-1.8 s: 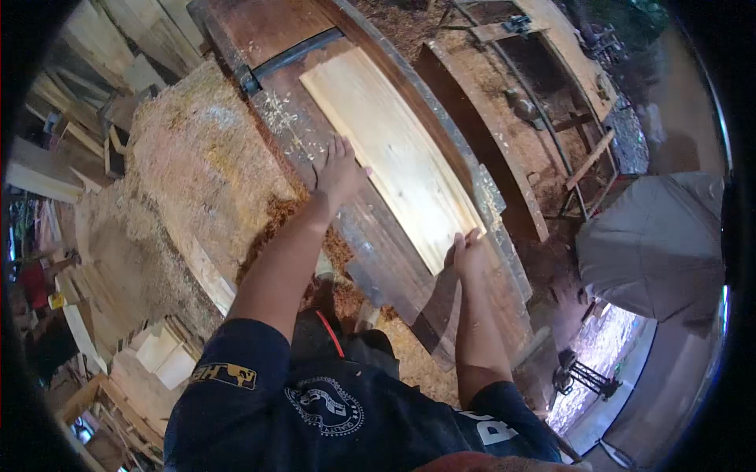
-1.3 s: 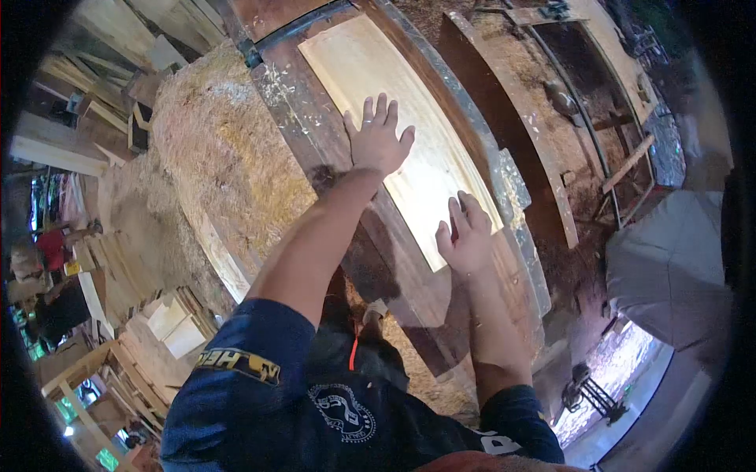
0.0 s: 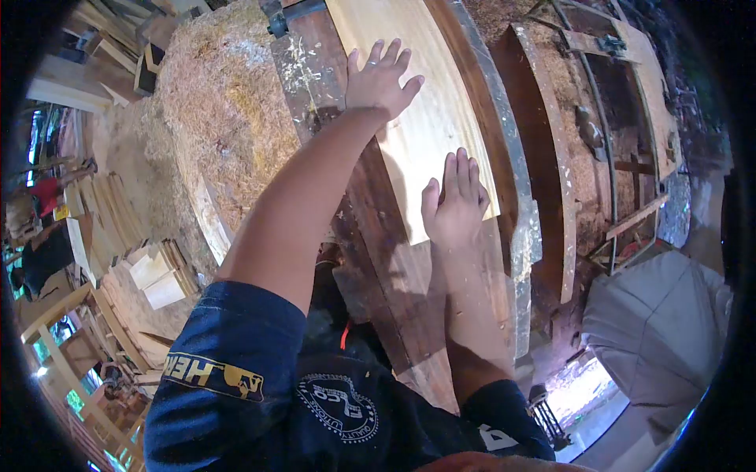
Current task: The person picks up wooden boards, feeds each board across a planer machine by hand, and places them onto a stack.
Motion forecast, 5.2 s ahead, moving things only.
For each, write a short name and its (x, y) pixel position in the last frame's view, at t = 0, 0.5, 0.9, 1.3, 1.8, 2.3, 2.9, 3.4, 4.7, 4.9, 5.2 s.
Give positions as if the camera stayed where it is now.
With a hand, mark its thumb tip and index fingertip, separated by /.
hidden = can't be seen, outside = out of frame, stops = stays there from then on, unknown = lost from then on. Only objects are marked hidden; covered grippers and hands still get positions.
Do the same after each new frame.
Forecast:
pale wooden board: (416, 92) (388, 53) (372, 25) (364, 9) outside outside outside outside outside outside outside
left hand: (421, 77)/(406, 49) (401, 46)/(396, 26) (388, 22)/(384, 5) (381, 5)/outside outside outside unknown
right hand: (438, 183)/(455, 157) (423, 139)/(437, 111) (409, 105)/(421, 78) (401, 81)/(412, 55) (389, 46)/(400, 25) (376, 7)/outside unknown

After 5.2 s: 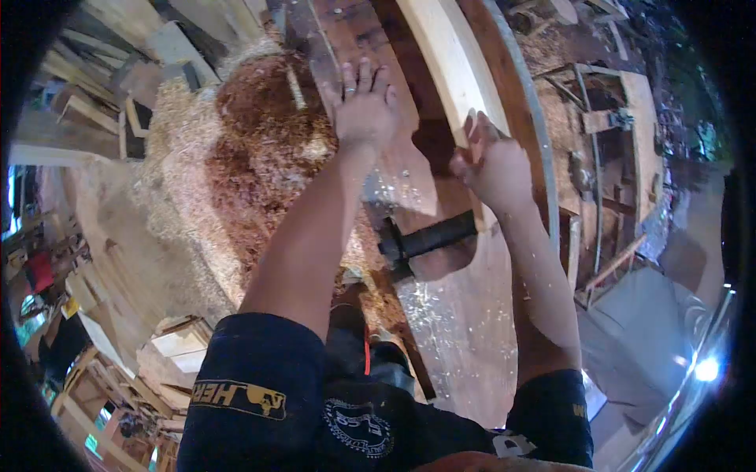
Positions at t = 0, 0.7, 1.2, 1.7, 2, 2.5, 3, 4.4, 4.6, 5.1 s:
pale wooden board: (455, 65) (463, 262) (467, 395) (502, 463) outside (503, 471) (453, 425) (489, 362) (491, 374) (493, 371)
left hand: (389, 92)/(380, 69) (365, 135)/(367, 114) (427, 383)/(442, 352) outside/(500, 461) outside (474, 453)/(489, 451) (440, 429)/(456, 433) (342, 179)/(344, 170) (367, 168)/(368, 161) (407, 274)/(408, 269)
right hand: (461, 154)/(478, 125) (494, 336)/(505, 309) (478, 436)/(486, 432) (480, 457)/(487, 453) (510, 458)/(515, 455) outside (454, 453)/(448, 453) (463, 390)/(468, 388) (468, 393)/(478, 389) (466, 394)/(477, 389)

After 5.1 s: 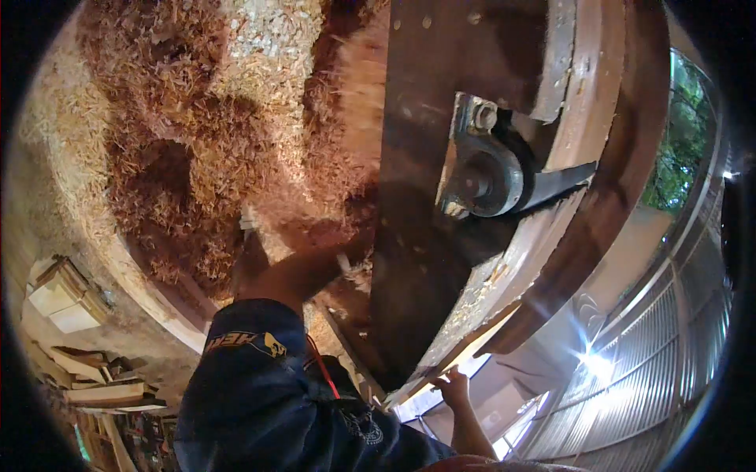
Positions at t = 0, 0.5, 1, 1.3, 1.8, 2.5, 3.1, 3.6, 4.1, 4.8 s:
pale wooden board: (461, 354) (462, 354) (465, 349) (463, 349) (457, 362) (474, 347) (491, 345) (508, 330) (514, 323) (531, 304)
left hand: (360, 213)/(362, 205) (391, 58)/(392, 49) (376, 195)/(375, 188) (365, 191)/(365, 184) (326, 333)/(327, 323) (485, 350)/(494, 338) (501, 332)/(516, 314) (520, 319)/(533, 296) (527, 312)/(539, 289) (544, 283)/(558, 257)
right hand: (430, 382)/(440, 375) (431, 380)/(440, 373) (430, 379)/(443, 373) (436, 375)/(441, 371) (442, 390)/(449, 382) (446, 370)/(441, 369) (465, 373)/(476, 366) (474, 363)/(486, 354) (476, 359)/(490, 348) (489, 347)/(504, 334)

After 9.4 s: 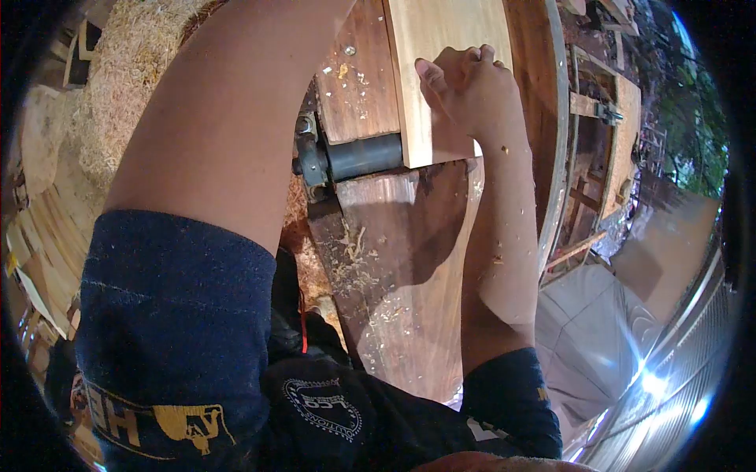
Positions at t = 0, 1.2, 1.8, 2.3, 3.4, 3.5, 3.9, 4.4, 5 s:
pale wooden board: hidden outside outside outside (415, 463) (410, 468) outside outside outside

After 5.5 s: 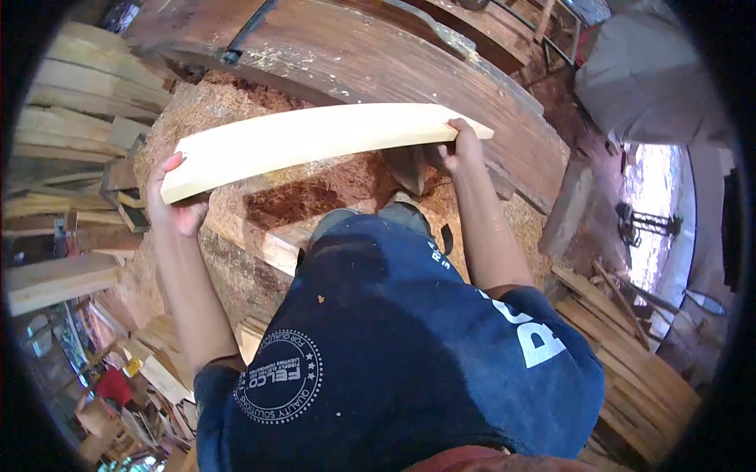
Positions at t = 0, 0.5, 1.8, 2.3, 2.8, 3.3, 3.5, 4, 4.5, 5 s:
pale wooden board: (325, 136) (393, 127) (357, 119) (439, 79) (426, 68) (392, 48) (365, 31) (343, 28) (333, 22) (309, 15)
left hand: (174, 156)/(188, 145) (241, 103)/(251, 102) (368, 216)/(376, 221) (466, 154)/(460, 145) (427, 46)/(406, 30) (384, 23)/(365, 12) (351, 11)/(334, 1) (329, 4)/outside (316, 1)/outside outside
right hand: (451, 119)/(447, 118) (501, 143)/(496, 144) (393, 174)/(405, 169) (512, 119)/(519, 113) (501, 107)/(513, 102) (459, 73)/(458, 66) (424, 48)/(423, 44) (393, 38)/(397, 32) (377, 35)/(381, 27) (355, 29)/(358, 18)

